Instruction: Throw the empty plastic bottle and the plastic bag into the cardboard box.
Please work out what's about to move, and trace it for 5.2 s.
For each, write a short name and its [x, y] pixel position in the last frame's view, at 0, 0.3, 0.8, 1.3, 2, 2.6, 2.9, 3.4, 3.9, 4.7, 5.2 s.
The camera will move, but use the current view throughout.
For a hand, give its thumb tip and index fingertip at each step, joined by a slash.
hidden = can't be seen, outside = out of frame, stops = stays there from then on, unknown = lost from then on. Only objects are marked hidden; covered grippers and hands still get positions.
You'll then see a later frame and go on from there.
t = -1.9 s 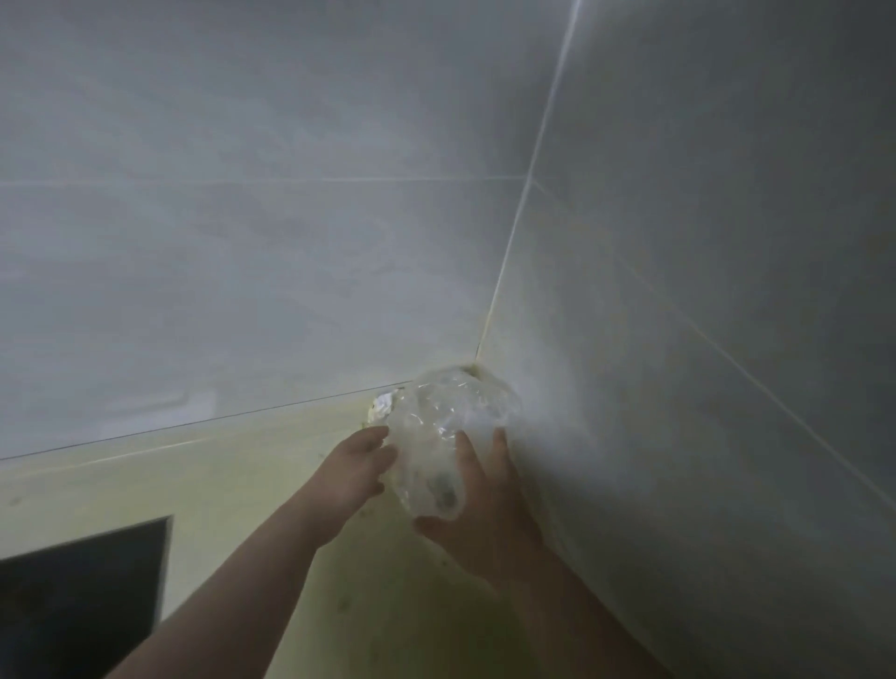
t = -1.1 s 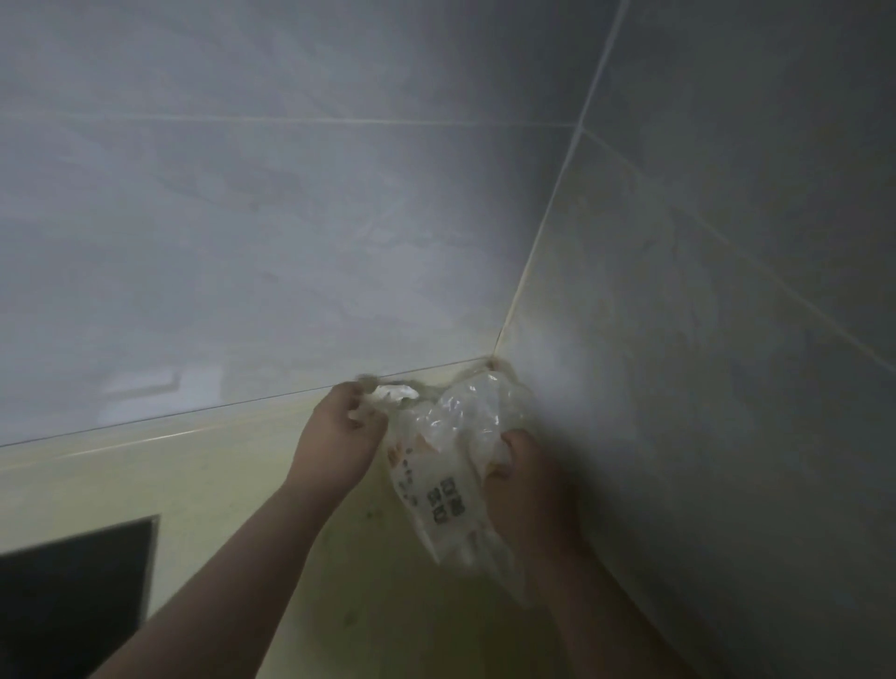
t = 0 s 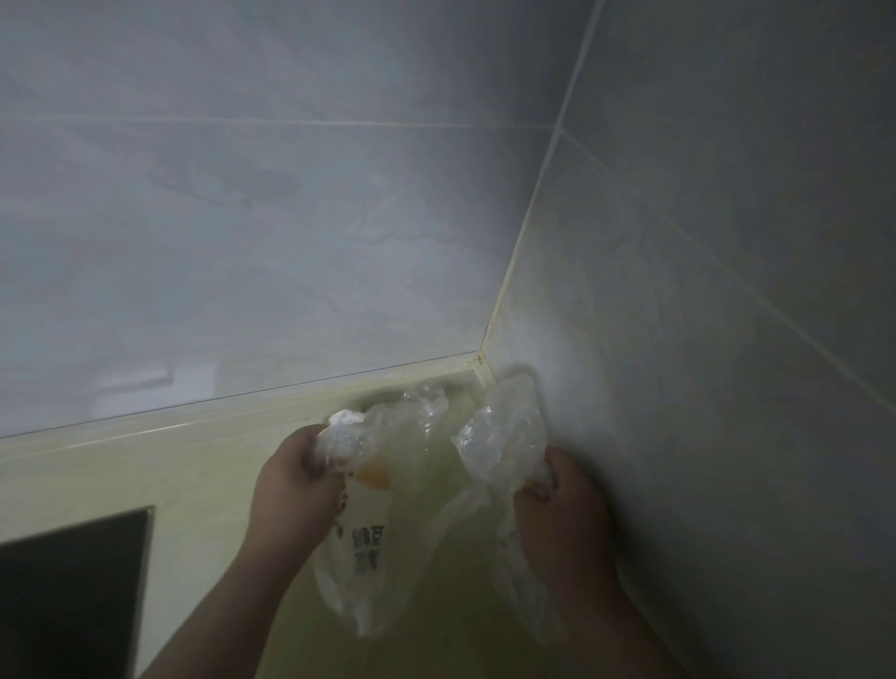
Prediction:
printed plastic bag with crumpled white scrap: [378, 511] [308, 583] outside hidden hidden hidden hidden hidden hidden hidden hidden
plain clear plastic bag: [512, 469] [524, 503] outside outside hidden hidden hidden hidden hidden hidden hidden
left hand: [338, 465]/[347, 436] [262, 535]/[252, 498] outside unknown
right hand: [524, 488]/[522, 459] [545, 518]/[546, 524] outside outside unknown

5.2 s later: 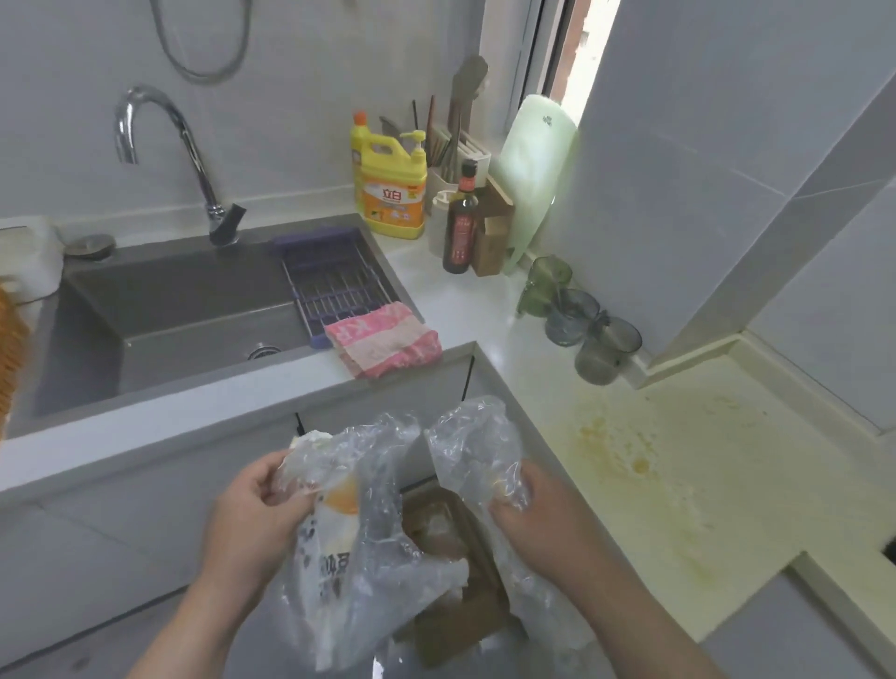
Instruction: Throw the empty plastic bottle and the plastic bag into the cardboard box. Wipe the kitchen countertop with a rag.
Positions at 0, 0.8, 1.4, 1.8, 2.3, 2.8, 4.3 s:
printed plastic bag with crumpled white scrap: [357, 539] [408, 548] [422, 557] [423, 561] [431, 524] stops
plain clear plastic bag: [487, 483] [449, 507] [448, 534] [446, 539] [438, 493] stops
left hand: [323, 499]/[310, 458] [392, 530]/[390, 512] [412, 537]/[412, 532] [422, 544]/[416, 531] [391, 492]/[392, 486] [393, 435]/[398, 422] [345, 308]/[345, 299]
right hand: [493, 498]/[496, 499] [458, 526]/[461, 521] [440, 546]/[450, 531] [431, 551]/[441, 530] [441, 503]/[438, 492] [444, 424]/[447, 406] [431, 353]/[434, 346]

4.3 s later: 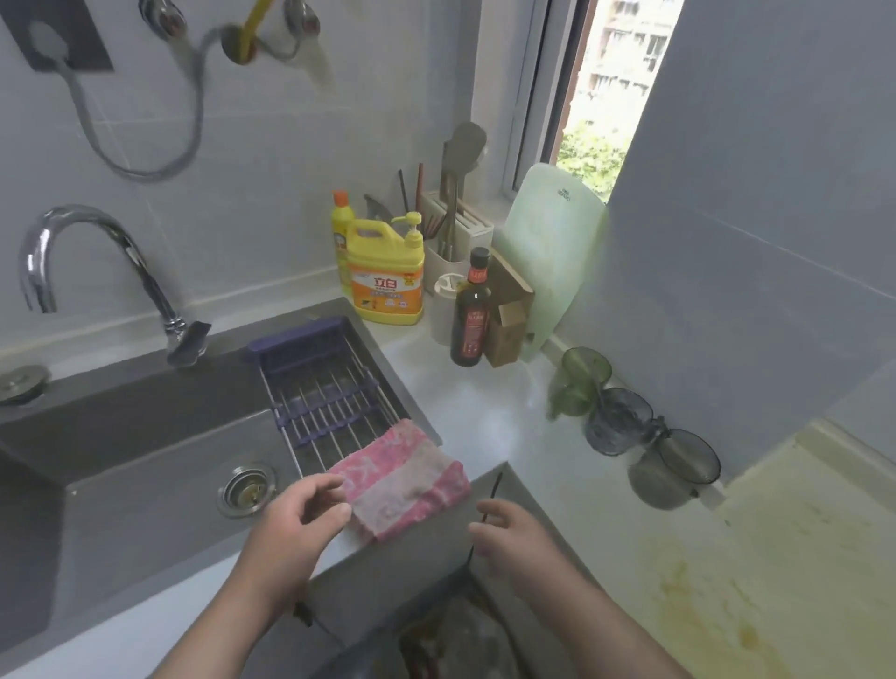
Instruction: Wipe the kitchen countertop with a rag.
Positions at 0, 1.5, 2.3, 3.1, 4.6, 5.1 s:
pink and white striped rag: [399, 479] [395, 477] outside hidden hidden hidden
left hand: [355, 513]/[352, 485] [377, 424]/[394, 436] outside unknown
right hand: [470, 531]/[470, 510] [392, 468]/[380, 466] outside unknown

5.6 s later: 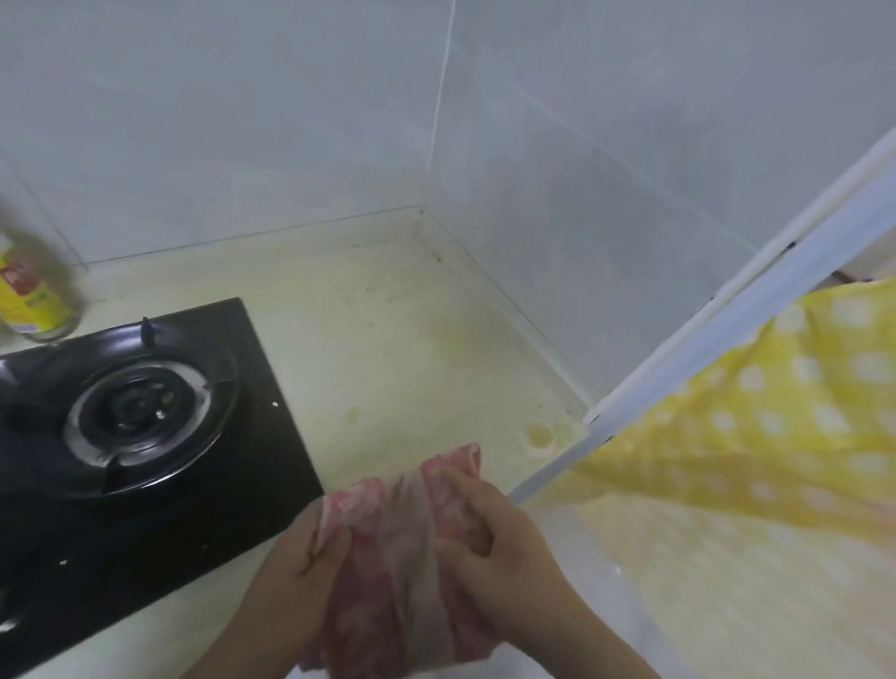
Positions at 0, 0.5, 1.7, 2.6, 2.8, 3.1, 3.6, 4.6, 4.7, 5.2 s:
pink and white striped rag: [409, 567] [503, 495] [537, 438] [530, 431] [528, 431] [529, 432] [515, 420] [482, 374] [478, 368] [455, 341]
left hand: [366, 515]/[374, 487] [466, 483]/[458, 460] [510, 453]/[487, 424] [540, 451]/[508, 422] [546, 453]/[506, 432] [525, 446]/[499, 398] [518, 433]/[484, 379] [487, 384]/[452, 339] [482, 378]/[449, 334] [457, 349]/[428, 307]
right hand: [444, 541]/[435, 476] [536, 459]/[512, 416] [568, 430]/[559, 401] [552, 436]/[543, 392] [545, 447]/[527, 401] [546, 444]/[526, 396] [530, 436]/[511, 382] [495, 384]/[480, 336] [490, 378]/[476, 332] [466, 353]/[456, 309]

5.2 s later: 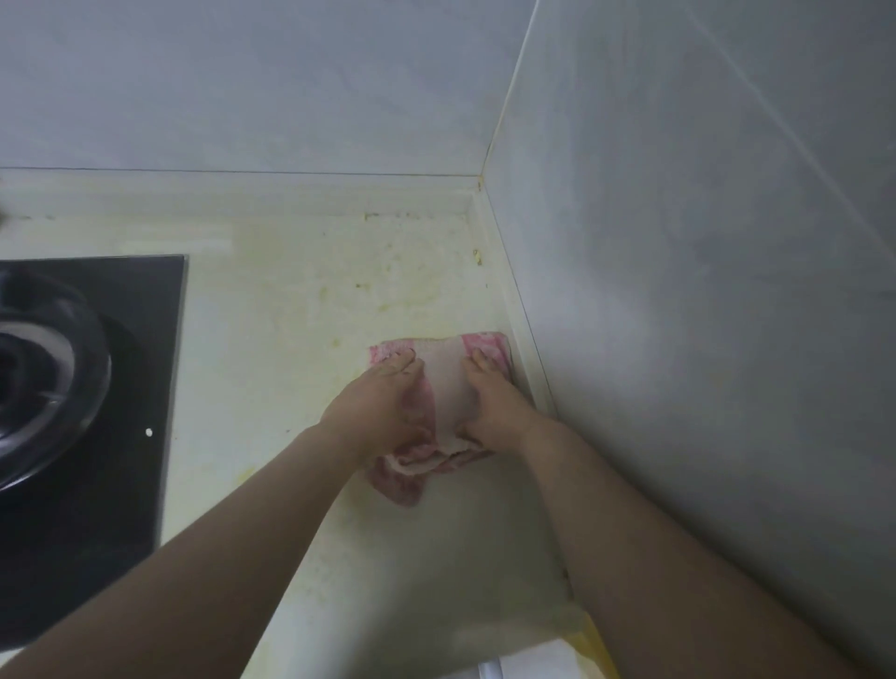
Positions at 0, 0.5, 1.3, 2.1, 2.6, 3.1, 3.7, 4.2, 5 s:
pink and white striped rag: [442, 406] [438, 373] [426, 301] [418, 258] [413, 267] [390, 263] [381, 266] [386, 300] [384, 369]
left hand: [434, 425]/[421, 344] [434, 386]/[420, 310] [423, 301]/[411, 240] [412, 261]/[401, 205] [402, 277]/[393, 223] [377, 272]/[369, 215] [369, 284]/[362, 228] [374, 323]/[363, 258] [372, 397]/[360, 318]
right hand: [452, 427]/[468, 352] [445, 391]/[464, 320] [438, 310]/[449, 255] [431, 268]/[441, 217] [424, 281]/[431, 228] [396, 278]/[406, 219] [386, 282]/[388, 222] [387, 319]/[391, 253] [392, 391]/[396, 311]

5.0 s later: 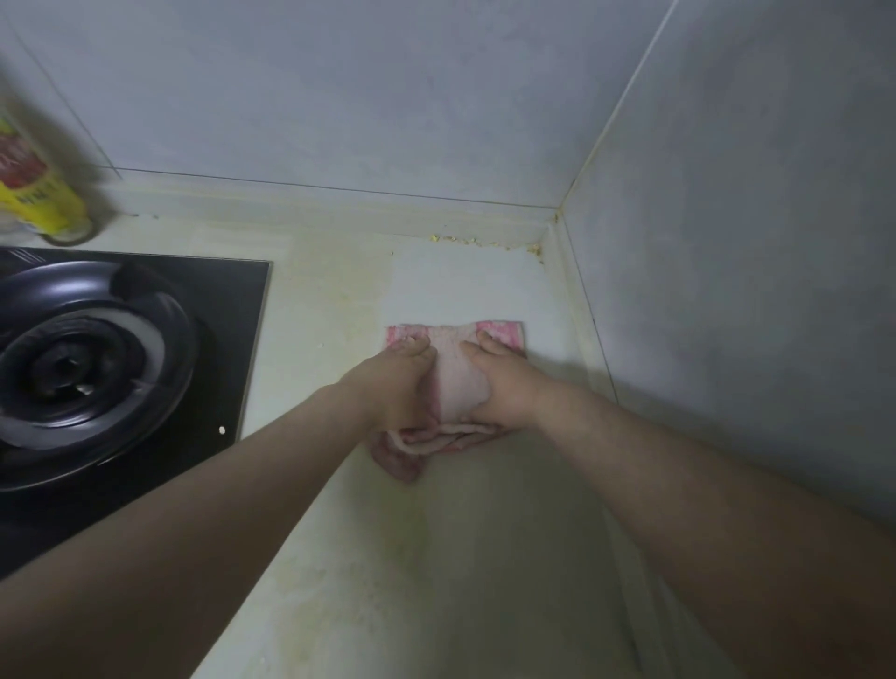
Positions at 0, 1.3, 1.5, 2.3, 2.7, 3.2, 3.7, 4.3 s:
pink and white striped rag: [451, 392] [453, 516] [456, 536] [458, 641] outside outside outside [398, 664]
left hand: [439, 419]/[431, 338] [435, 557]/[428, 446] [434, 581]/[427, 465] outside/[428, 556] outside/[425, 592] outside/[394, 654] outside/[382, 638] [377, 654]/[362, 555]
right hand: [457, 416]/[466, 334] [464, 547]/[469, 442] [468, 569]/[471, 460] [463, 677]/[472, 544] outside/[469, 575] outside/[446, 636] outside/[442, 627] [404, 663]/[421, 554]

